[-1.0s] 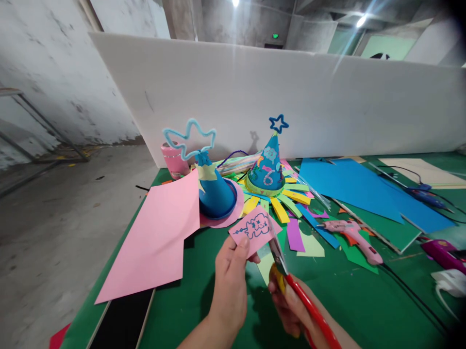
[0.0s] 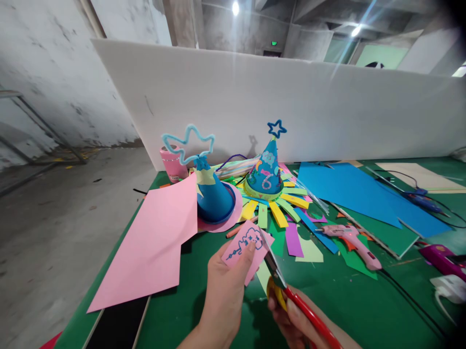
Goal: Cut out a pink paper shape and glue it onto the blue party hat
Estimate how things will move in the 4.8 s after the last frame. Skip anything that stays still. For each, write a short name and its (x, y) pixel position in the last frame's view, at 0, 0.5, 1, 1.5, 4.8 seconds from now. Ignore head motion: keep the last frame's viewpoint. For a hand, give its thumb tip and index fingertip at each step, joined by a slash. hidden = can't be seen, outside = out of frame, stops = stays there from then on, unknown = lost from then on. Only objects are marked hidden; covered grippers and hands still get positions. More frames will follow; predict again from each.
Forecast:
small pink paper with blue drawing: (248, 248) (248, 249) (259, 252) (264, 259) (267, 269)
left hand: (256, 243)/(255, 239) (256, 243)/(255, 240) (263, 249)/(272, 256) (264, 245)/(265, 248) (264, 250)/(261, 263)
right hand: (285, 300)/(270, 307) (282, 297)/(268, 307) (285, 290)/(269, 301) (292, 296)/(273, 307) unknown

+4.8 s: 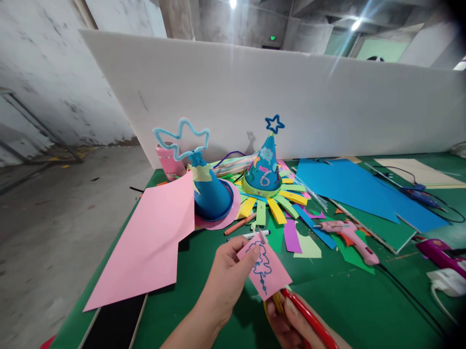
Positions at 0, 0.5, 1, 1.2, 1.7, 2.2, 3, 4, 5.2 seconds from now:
small pink paper with blue drawing: (264, 266) (263, 266) (256, 266) (252, 265) (251, 268) (252, 270) (264, 282) (249, 264) (242, 269)
red and yellow scissors: hidden hidden (290, 296) (289, 296) (290, 300) (291, 303) (311, 324) (292, 307) (289, 311)
left hand: (261, 247)/(258, 260) (263, 247)/(260, 260) (262, 249)/(258, 255) (261, 247)/(259, 253) (261, 249)/(264, 257) (264, 253)/(265, 257) (276, 266)/(275, 270) (257, 256)/(261, 266) (258, 263)/(258, 269)

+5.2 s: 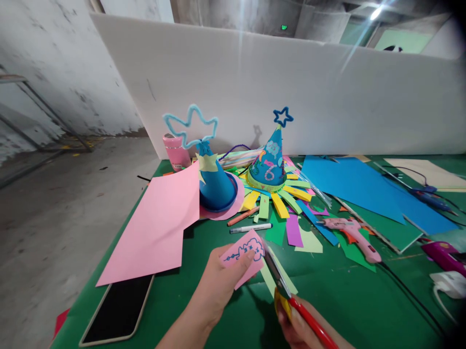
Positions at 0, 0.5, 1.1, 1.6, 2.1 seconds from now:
red and yellow scissors: (288, 299) (293, 304) (295, 307) (296, 310) (298, 311)
left hand: (260, 251)/(259, 257) (260, 254)/(258, 263) (262, 256)/(261, 261) (259, 260)/(256, 270) (258, 263)/(255, 271)
right hand: (292, 313)/(284, 330) (294, 312)/(281, 323) (298, 322)/(287, 337) (301, 330)/(288, 328) (306, 328)/(303, 341)

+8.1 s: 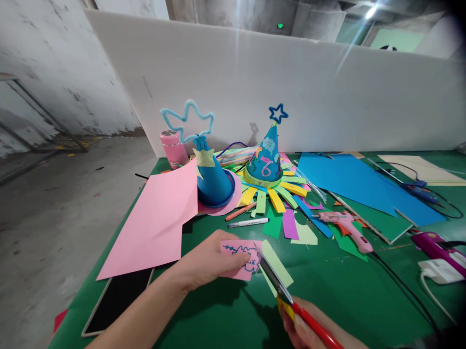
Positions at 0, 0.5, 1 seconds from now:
left hand: (254, 257)/(251, 271) (251, 261)/(249, 272) (246, 249)/(251, 257)

